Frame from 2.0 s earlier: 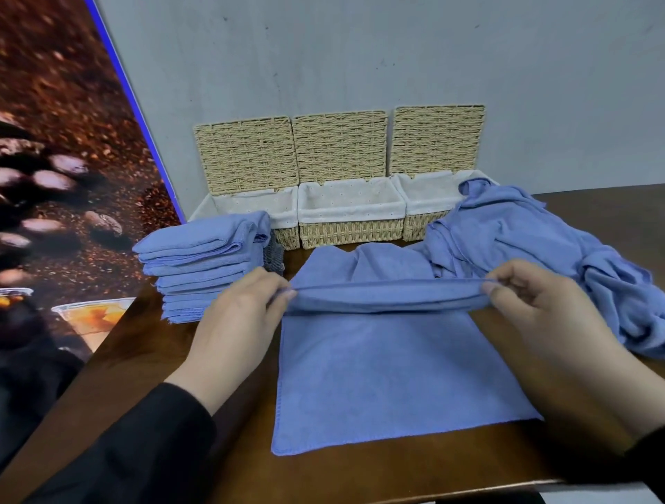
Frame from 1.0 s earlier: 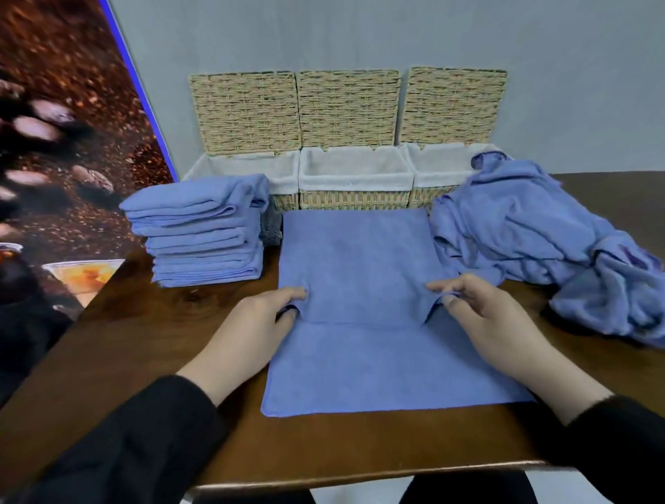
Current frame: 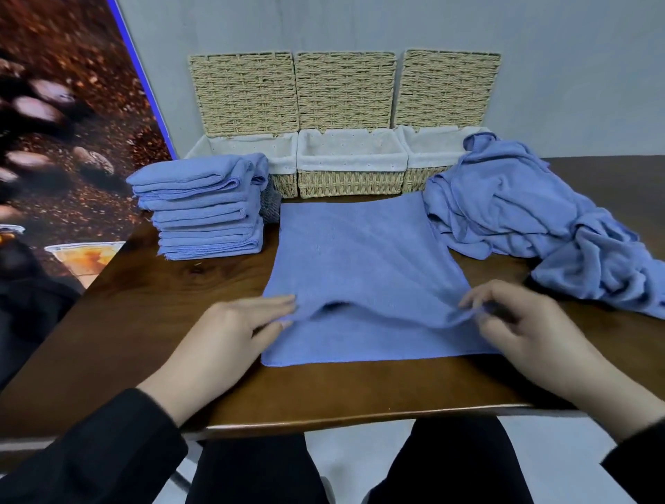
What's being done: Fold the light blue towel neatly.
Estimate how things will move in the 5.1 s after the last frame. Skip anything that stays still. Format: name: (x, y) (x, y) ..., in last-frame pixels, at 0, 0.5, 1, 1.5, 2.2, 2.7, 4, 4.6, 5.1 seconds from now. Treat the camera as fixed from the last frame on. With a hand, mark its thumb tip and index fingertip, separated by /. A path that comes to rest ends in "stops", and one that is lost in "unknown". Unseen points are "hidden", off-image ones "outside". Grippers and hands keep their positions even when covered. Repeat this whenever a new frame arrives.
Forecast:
light blue towel: (366, 283) (366, 286) (367, 287) (334, 275) (321, 254) (378, 206) (374, 301) (372, 297) (369, 285)
left hand: (283, 326)/(298, 304) (289, 349)/(298, 336) (296, 337)/(275, 365) (357, 324)/(368, 329) (247, 167)/(215, 220) (201, 112)/(233, 129) (360, 349)/(350, 343) (323, 367)/(344, 346) (256, 291)/(267, 302)
right hand: (475, 318)/(474, 322) (484, 337)/(488, 340) (482, 348)/(484, 344) (378, 336)/(377, 316) (463, 255)/(488, 268) (576, 99)/(536, 129) (386, 394)/(386, 375) (406, 365)/(392, 344) (486, 295)/(477, 291)

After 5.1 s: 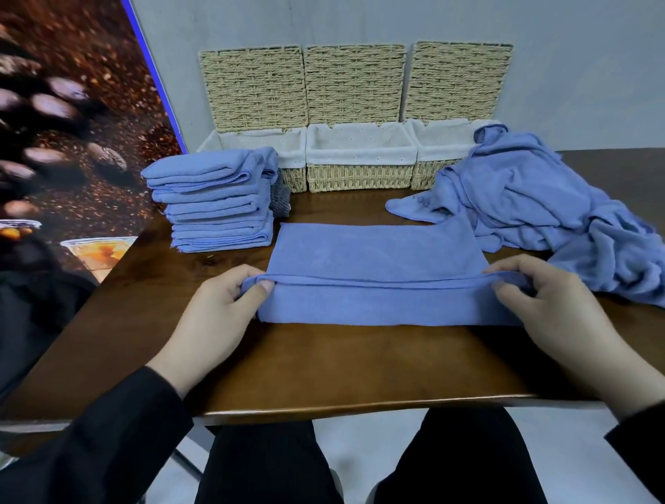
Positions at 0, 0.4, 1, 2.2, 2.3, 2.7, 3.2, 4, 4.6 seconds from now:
light blue towel: (379, 275) (378, 308) (380, 289) (353, 272) (353, 271) (348, 269) (349, 239) (352, 248) (352, 258)
left hand: (268, 281)/(278, 292) (260, 277)/(252, 306) (303, 240)/(308, 222) (327, 267)/(336, 261) (322, 270)/(333, 259) (322, 280)/(330, 267) (314, 273)/(332, 273) (323, 218)/(318, 220) (342, 261)/(344, 229)
right hand: (496, 286)/(488, 282) (490, 282)/(477, 273) (452, 235)/(463, 222) (384, 246)/(379, 230) (387, 247)/(380, 239) (387, 325)/(368, 294) (380, 255)/(405, 284) (375, 221)/(407, 231) (368, 258)/(355, 231)

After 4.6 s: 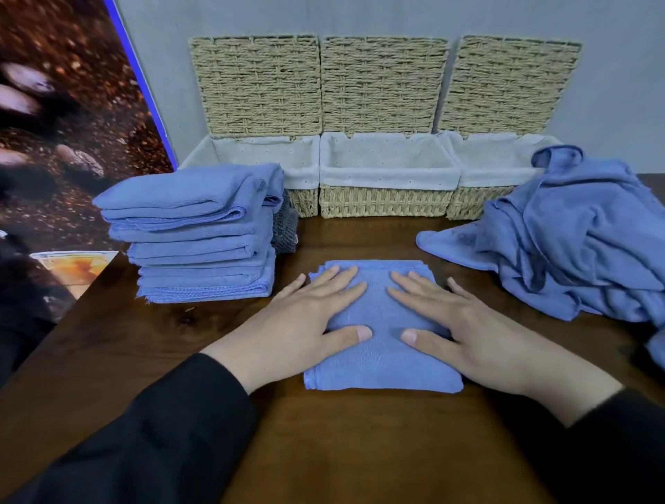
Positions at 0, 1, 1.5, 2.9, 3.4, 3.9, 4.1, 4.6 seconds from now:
light blue towel: (380, 325) (389, 309) (392, 310) (209, 192) (156, 104) (215, 143) stops
left hand: (368, 331)/(368, 278) (356, 319)/(335, 327) (372, 305)/(375, 280) (206, 148)/(183, 123) (163, 87)/(160, 105) (172, 99)/(173, 102) (213, 41)/(225, 45) (467, 295)/(469, 279)
right hand: (406, 334)/(385, 285) (430, 329)/(433, 320) (434, 296)/(412, 294) (335, 190)/(335, 149) (228, 99)/(247, 83) (246, 92)/(255, 94) (283, 120)/(276, 121) (483, 316)/(470, 299)

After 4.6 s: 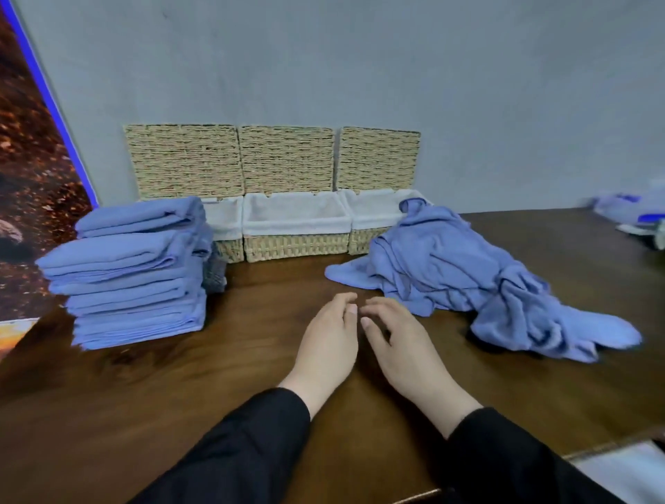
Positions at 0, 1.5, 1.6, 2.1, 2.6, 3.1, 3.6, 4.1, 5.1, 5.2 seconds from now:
light blue towel with printed logo: (530, 315) (290, 307) (292, 305) (313, 344) (322, 334) (327, 323) (314, 301) (312, 297) (308, 295) (307, 292)
left hand: (352, 305)/(356, 295) (303, 312)/(289, 277) (305, 309)/(299, 285) (309, 297)/(311, 289) (275, 270)/(276, 287) (243, 276)/(254, 279) (223, 199)/(236, 210) (242, 175)/(251, 194) (267, 290)/(273, 294) (252, 258)/(259, 256)
right hand: (364, 318)/(358, 309) (319, 298)/(320, 272) (316, 296)/(319, 289) (321, 295)/(307, 266) (349, 246)/(350, 265) (394, 220)/(384, 240) (384, 230)/(388, 246) (381, 188)/(387, 218) (316, 277)/(312, 277) (341, 252)/(333, 249)

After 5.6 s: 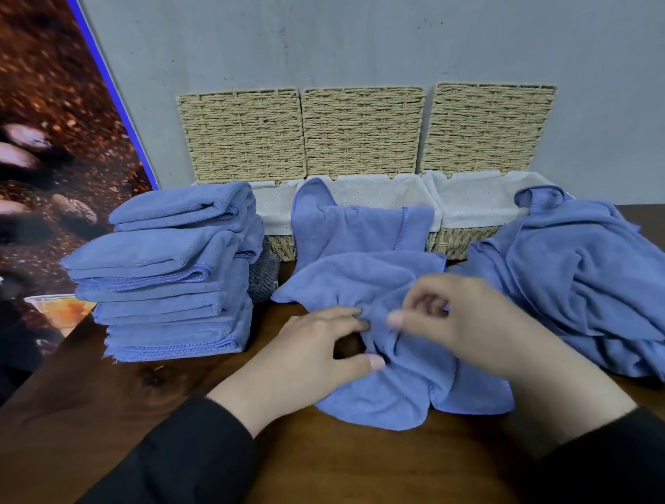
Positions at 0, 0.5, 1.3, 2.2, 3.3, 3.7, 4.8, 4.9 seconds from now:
light blue towel with printed logo: (379, 307) (375, 290) (369, 280) (363, 286) (365, 298) (371, 388) (384, 436) (385, 417)
left hand: (381, 359)/(375, 324) (312, 284)/(311, 293) (325, 285)/(326, 274) (340, 302)/(329, 334) (172, 204)/(193, 232) (243, 398)/(224, 451) (236, 478)/(260, 488) (284, 484)/(302, 443)
right hand: (390, 316)/(409, 317) (439, 265)/(447, 278) (435, 295)/(424, 286) (418, 310)/(408, 318) (558, 252)/(628, 320) (577, 419)/(563, 424) outside (515, 477)/(510, 477)

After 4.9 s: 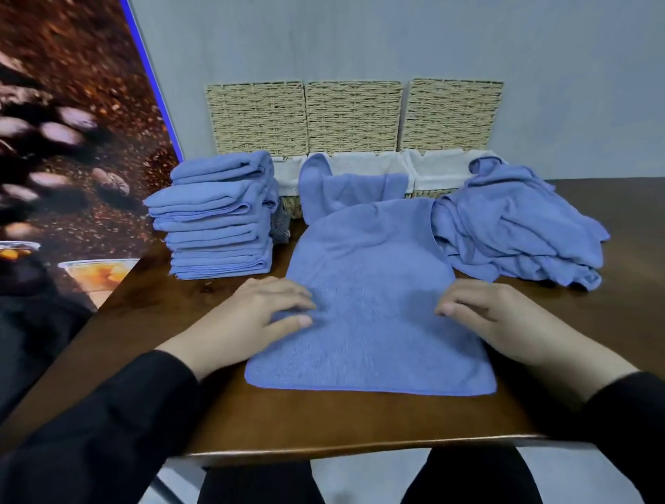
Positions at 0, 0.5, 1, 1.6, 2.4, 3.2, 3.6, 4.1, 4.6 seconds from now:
light blue towel with printed logo: (369, 288) (373, 299) (378, 290) (378, 274) (368, 281) (371, 282) (373, 276) (380, 279) (378, 260)
left hand: (309, 319)/(316, 314) (332, 312)/(330, 317) (339, 235)/(340, 235) (336, 227)/(338, 227) (354, 244)/(356, 244) (358, 241)/(355, 241) (304, 207)/(305, 207) (282, 168)/(284, 185) (282, 84)/(294, 92)
right hand: (442, 309)/(444, 321) (421, 312)/(426, 319) (388, 188)/(395, 187) (399, 174)/(401, 187) (385, 238)/(382, 250) (373, 248)/(376, 256) (461, 180)/(449, 189) (487, 182)/(475, 195) (518, 91)/(498, 109)

